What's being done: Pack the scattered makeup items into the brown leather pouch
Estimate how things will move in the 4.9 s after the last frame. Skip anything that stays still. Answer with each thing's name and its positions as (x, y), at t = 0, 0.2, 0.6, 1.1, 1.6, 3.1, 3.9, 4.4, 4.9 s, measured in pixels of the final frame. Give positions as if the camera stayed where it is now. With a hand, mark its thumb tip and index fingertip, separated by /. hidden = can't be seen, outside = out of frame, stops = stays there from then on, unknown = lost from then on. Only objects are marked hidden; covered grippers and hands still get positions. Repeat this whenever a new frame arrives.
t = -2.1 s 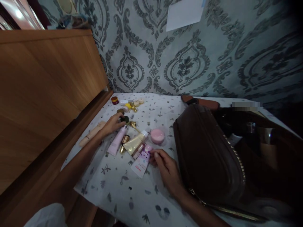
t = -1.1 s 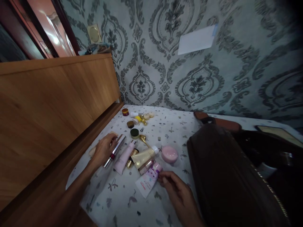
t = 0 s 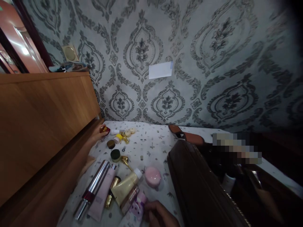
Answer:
red jar with gold lid: (105, 131) (112, 136) (134, 168) (141, 181) (146, 191) (258, 205) hidden hidden hidden
left hand: (110, 130)/(107, 125) (114, 137)/(113, 131) (134, 161)/(134, 160) (139, 168)/(141, 176) (137, 169)/(150, 190) outside/(229, 161) (224, 207)/(218, 188) (215, 194)/(211, 183) unknown

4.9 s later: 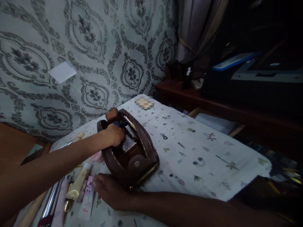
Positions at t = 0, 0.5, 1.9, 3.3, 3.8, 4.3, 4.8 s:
round pink jar: (97, 156) (97, 156) (97, 156) (87, 156) (85, 128) (89, 143) (96, 152)
right hand: (93, 183)/(98, 190) (94, 182)/(98, 190) (93, 181)/(95, 191) (95, 190)/(94, 167) (99, 190)/(91, 179) unknown

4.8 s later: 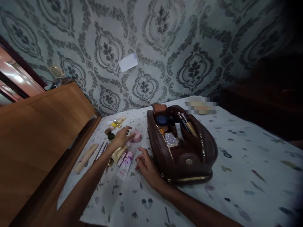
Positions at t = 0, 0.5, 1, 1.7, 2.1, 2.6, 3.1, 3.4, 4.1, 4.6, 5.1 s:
green jar with dark lid: (111, 137) (111, 137) (109, 135) (131, 146) (134, 146) (137, 145) (138, 149) (138, 149) (135, 152) (135, 153) (130, 145)
left hand: (132, 134)/(131, 129) (113, 140)/(113, 132) (112, 135)/(111, 131) (127, 143)/(128, 142) (132, 146)/(133, 140) (136, 147)/(135, 137) (135, 147)/(136, 141) (132, 147)/(136, 143) (128, 154)/(131, 143) (130, 154)/(133, 144) (127, 146)/(130, 136)
right hand: (138, 159)/(137, 150) (136, 160)/(135, 152) (137, 159)/(135, 152) (136, 166)/(136, 144) (136, 168)/(139, 144) (135, 164)/(139, 145) (137, 155)/(140, 145) (136, 155)/(138, 147) (133, 158)/(136, 148) stops

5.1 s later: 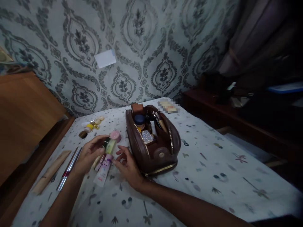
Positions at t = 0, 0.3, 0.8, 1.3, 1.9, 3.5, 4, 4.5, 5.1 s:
green jar with dark lid: (109, 146) (121, 125) (150, 127) (151, 130) hidden (148, 132) stops
left hand: (106, 148)/(108, 136) (118, 128)/(119, 116) (149, 130)/(151, 122) (149, 132)/(147, 124) (149, 131)/(148, 126) (147, 119)/(154, 114) (154, 117)/(152, 114) unknown
right hand: (114, 161)/(117, 148) (115, 160)/(116, 149) (114, 161)/(116, 151) (114, 162)/(115, 153) (115, 163)/(115, 156) (116, 160)/(115, 162) (116, 160)/(115, 163) stops

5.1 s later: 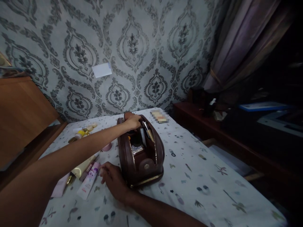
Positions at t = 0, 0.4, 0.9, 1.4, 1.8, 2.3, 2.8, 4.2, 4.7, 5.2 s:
left hand: (140, 127)/(143, 125) (143, 125)/(142, 122) (136, 125)/(143, 124) (136, 122)/(140, 123) (122, 119)/(126, 119) unknown

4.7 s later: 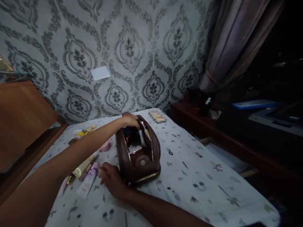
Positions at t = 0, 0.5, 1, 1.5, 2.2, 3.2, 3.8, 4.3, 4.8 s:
small white tube: (142, 138) (141, 136) (141, 136) (141, 136) (140, 134) (128, 118) (128, 120) (130, 121) (127, 124)
left hand: (140, 130)/(141, 127) (140, 130)/(138, 125) (138, 130)/(138, 127) (139, 131)/(138, 128) (138, 128)/(136, 125) (125, 113)/(127, 111) (126, 117)/(127, 116) (125, 119)/(127, 118) (122, 124)/(121, 123)

